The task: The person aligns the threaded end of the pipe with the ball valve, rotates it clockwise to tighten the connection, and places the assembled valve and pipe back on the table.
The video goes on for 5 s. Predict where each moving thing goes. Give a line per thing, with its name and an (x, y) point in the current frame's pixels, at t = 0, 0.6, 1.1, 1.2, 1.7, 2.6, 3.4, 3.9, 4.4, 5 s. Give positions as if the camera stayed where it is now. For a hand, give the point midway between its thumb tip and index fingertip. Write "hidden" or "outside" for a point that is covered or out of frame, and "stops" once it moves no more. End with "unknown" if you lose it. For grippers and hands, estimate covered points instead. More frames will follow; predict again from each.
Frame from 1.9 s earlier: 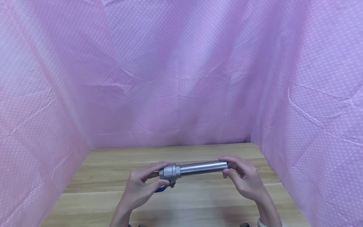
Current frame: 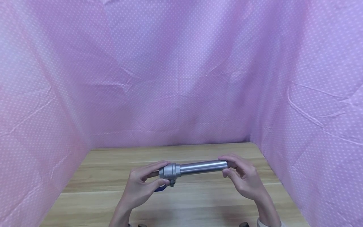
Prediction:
right hand: (220, 167) (220, 166) (220, 168) (220, 168) (220, 166) (219, 169) (219, 168) (215, 165) (209, 167) unknown

